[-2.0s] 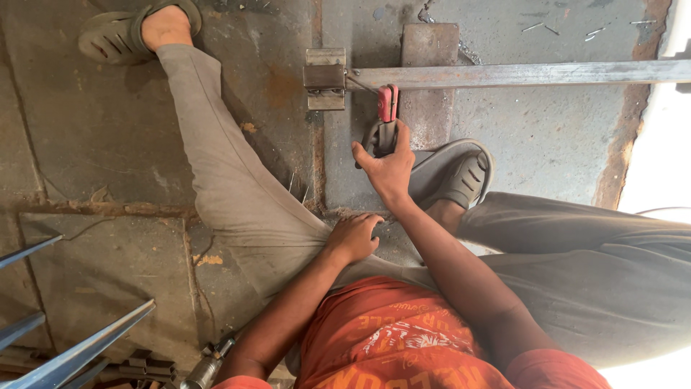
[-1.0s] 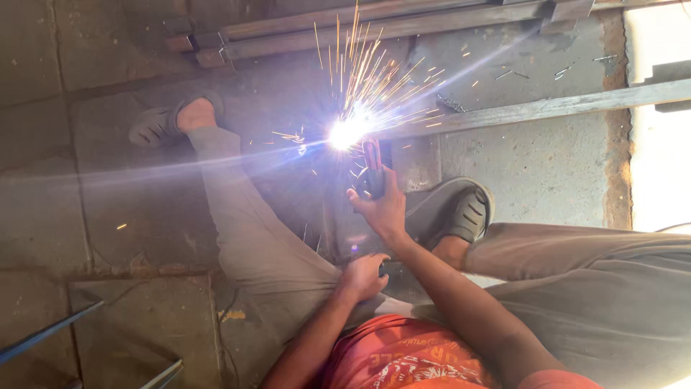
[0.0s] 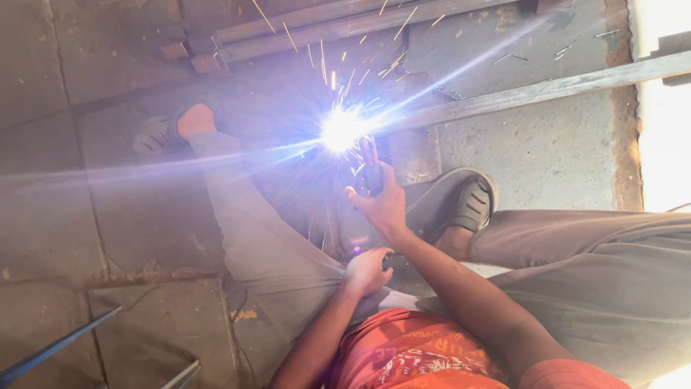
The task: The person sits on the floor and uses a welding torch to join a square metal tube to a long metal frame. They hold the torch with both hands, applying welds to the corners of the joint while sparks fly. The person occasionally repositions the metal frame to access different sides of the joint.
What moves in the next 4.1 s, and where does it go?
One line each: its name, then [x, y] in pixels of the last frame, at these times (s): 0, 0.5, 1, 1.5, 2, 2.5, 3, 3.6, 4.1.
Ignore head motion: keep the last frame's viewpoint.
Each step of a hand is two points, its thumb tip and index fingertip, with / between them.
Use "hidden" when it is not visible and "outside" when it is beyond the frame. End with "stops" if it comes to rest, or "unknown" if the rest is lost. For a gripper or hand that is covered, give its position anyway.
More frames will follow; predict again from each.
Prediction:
red and black welding electrode holder: [371, 171] [368, 174] [372, 172] [592, 98] [614, 83] [410, 138] [355, 172] stops
long square metal tube with brackets: [507, 97] [507, 97] [507, 97] [507, 97] [467, 96] [452, 97] stops
left hand: [390, 269]/[390, 251] [387, 268]/[387, 251] [385, 268]/[385, 251] [457, 134]/[469, 102] [465, 87]/[463, 83] [395, 235]/[393, 214] [384, 280]/[388, 262] [393, 281]/[396, 263] [394, 281]/[396, 260]
right hand: [349, 191]/[373, 165] [347, 192]/[371, 167] [350, 190]/[378, 167] [554, 91]/[627, 92] [585, 67]/[664, 65] [385, 149]/[409, 137] [330, 191]/[356, 167] [334, 185]/[361, 160] [335, 188]/[361, 159]

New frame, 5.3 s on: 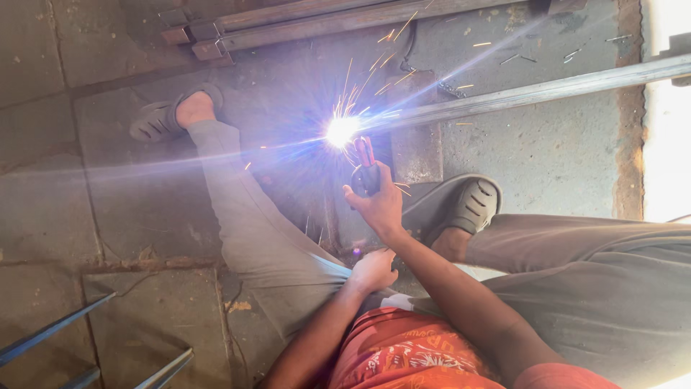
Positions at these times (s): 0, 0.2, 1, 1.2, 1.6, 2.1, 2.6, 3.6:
red and black welding electrode holder: [367, 173] [367, 173] [636, 125] [616, 115] [491, 124] [377, 174] [370, 178] [372, 181]
long square metal tube with brackets: [507, 97] [507, 97] [478, 101] [476, 108] [466, 116] stops
left hand: [394, 271]/[395, 253] [394, 270]/[393, 253] [478, 95]/[486, 73] [479, 97]/[477, 97] [433, 195]/[430, 164] [389, 274]/[390, 255] stops
right hand: [346, 189]/[372, 163] [348, 187]/[375, 162] [660, 91]/[649, 105] [630, 82]/[649, 90] [466, 122]/[498, 118] [353, 192]/[377, 168] [349, 195]/[373, 171] [350, 201]/[375, 174]

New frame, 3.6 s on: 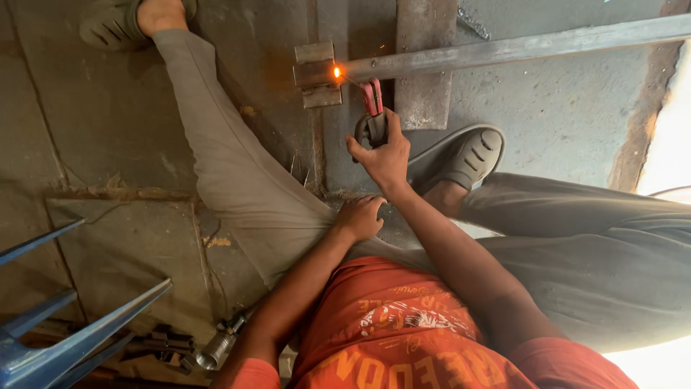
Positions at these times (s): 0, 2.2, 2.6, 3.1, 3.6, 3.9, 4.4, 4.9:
red and black welding electrode holder: [375, 120] hidden outside outside outside outside outside outside
long square metal tube with brackets: [502, 50] [525, 51] [496, 53] [390, 66] [405, 57] [404, 61] [435, 58] [408, 56]
left hand: [380, 220]/[382, 201] [514, 39]/[513, 34] [454, 39]/[454, 32] [282, 67]/[282, 62] [261, 60]/[260, 61] [265, 75]/[262, 61] [325, 97]/[327, 84] unknown

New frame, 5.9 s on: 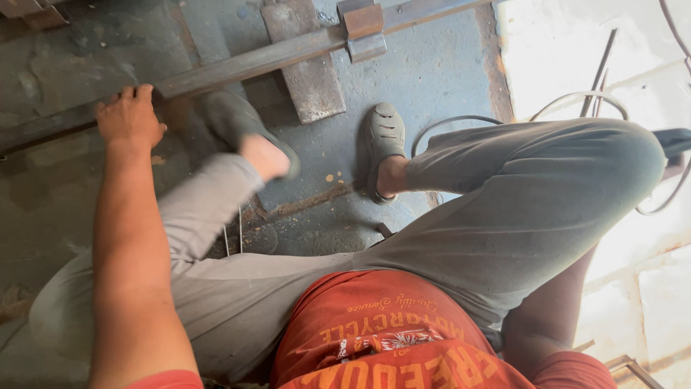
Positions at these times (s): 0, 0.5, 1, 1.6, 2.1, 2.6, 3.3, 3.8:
red and black welding electrode holder: [674, 142] [676, 113] [680, 67] [446, 134] [445, 106] [469, 98] [423, 70] [413, 70]
long square metal tube with brackets: [259, 62] [261, 62] [261, 62] [261, 62] [310, 47] [317, 61] stops
left hand: [165, 123]/[146, 84] [173, 51]/outside [146, 81]/[117, 27] [191, 48]/[189, 1] [203, 105]/[192, 73] [192, 102]/[185, 81] [185, 107]/[183, 87] [186, 111]/[181, 91]
right hand: [631, 136]/[679, 138] outside [639, 83]/outside [444, 134]/[446, 133] [450, 104]/[440, 107] [461, 103]/[462, 98] [397, 102]/[434, 52] [393, 107]/[425, 54]

